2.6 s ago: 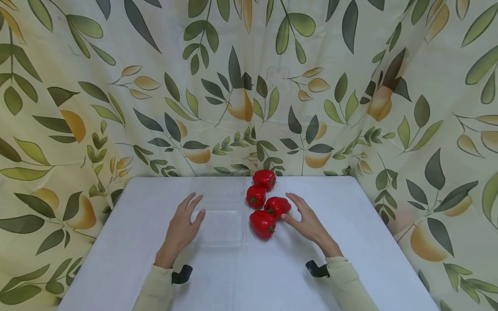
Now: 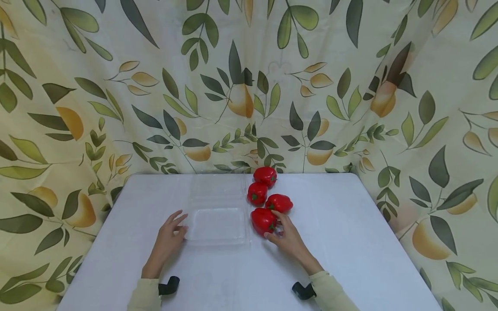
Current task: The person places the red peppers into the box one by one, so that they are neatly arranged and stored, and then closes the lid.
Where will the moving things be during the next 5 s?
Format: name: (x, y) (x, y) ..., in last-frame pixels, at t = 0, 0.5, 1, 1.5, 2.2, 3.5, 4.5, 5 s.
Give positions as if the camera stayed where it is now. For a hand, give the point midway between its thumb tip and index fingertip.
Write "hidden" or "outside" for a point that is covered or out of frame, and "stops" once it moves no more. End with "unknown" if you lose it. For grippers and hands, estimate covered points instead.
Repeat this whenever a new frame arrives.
red bell pepper: (263, 221) (263, 220) (264, 220) (266, 218) (271, 214) (253, 209) (233, 210) (225, 211)
right hand: (276, 223) (276, 223) (276, 222) (280, 218) (285, 214) (270, 208) (251, 207) (242, 208)

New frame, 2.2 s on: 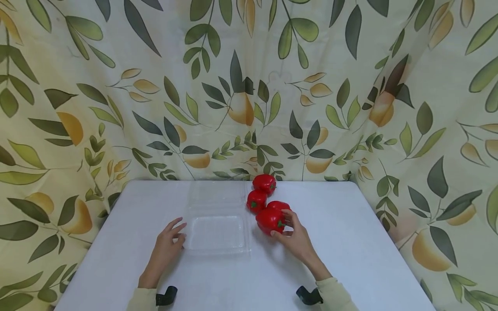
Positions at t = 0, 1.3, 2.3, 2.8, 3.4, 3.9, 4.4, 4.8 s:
red bell pepper: (270, 221) (253, 216) (232, 217) (224, 219) (215, 219) (206, 216) (203, 216) (201, 216)
right hand: (285, 222) (269, 215) (250, 214) (241, 215) (232, 214) (223, 212) (220, 212) (218, 211)

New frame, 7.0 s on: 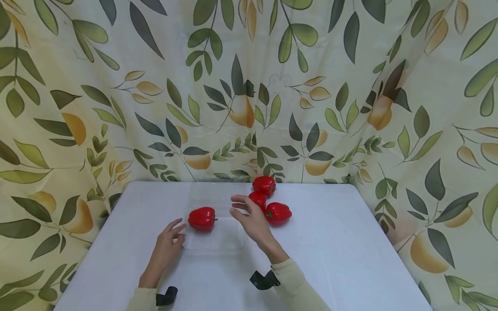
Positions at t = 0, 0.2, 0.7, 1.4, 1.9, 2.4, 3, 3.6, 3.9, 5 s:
right hand: (239, 204) (247, 204) (264, 205) (283, 203) (291, 204) (292, 208) (290, 209) (285, 211) stops

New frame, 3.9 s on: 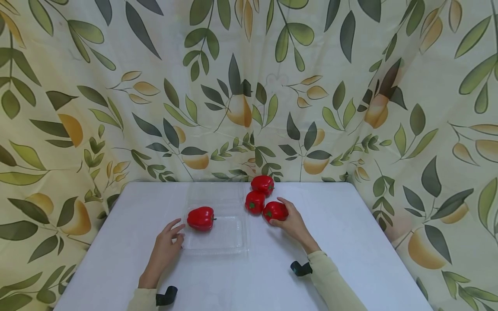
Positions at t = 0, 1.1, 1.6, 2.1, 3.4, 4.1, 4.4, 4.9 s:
red bell pepper: (275, 212) (274, 212) (275, 213) (276, 212) (271, 210) (261, 211) (259, 212) (252, 214)
right hand: (282, 209) (282, 211) (285, 211) (286, 210) (279, 206) (270, 209) (266, 210) (262, 213)

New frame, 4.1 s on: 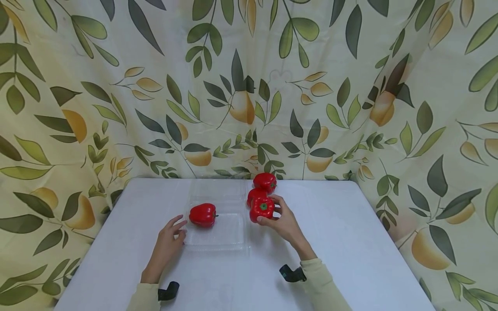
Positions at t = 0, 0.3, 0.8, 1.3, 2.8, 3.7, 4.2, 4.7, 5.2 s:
red bell pepper: (262, 209) (260, 210) (254, 212) (248, 214) (236, 215) (235, 213) stops
right hand: (272, 207) (268, 208) (264, 211) (258, 212) (250, 214) (249, 212) (248, 211) stops

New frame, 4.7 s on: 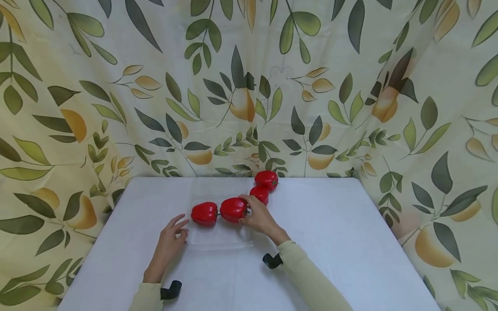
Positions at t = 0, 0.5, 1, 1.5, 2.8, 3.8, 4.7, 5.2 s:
right hand: (247, 209) (246, 211) (244, 211) (244, 210) (249, 202) (267, 194) (278, 195) (278, 196)

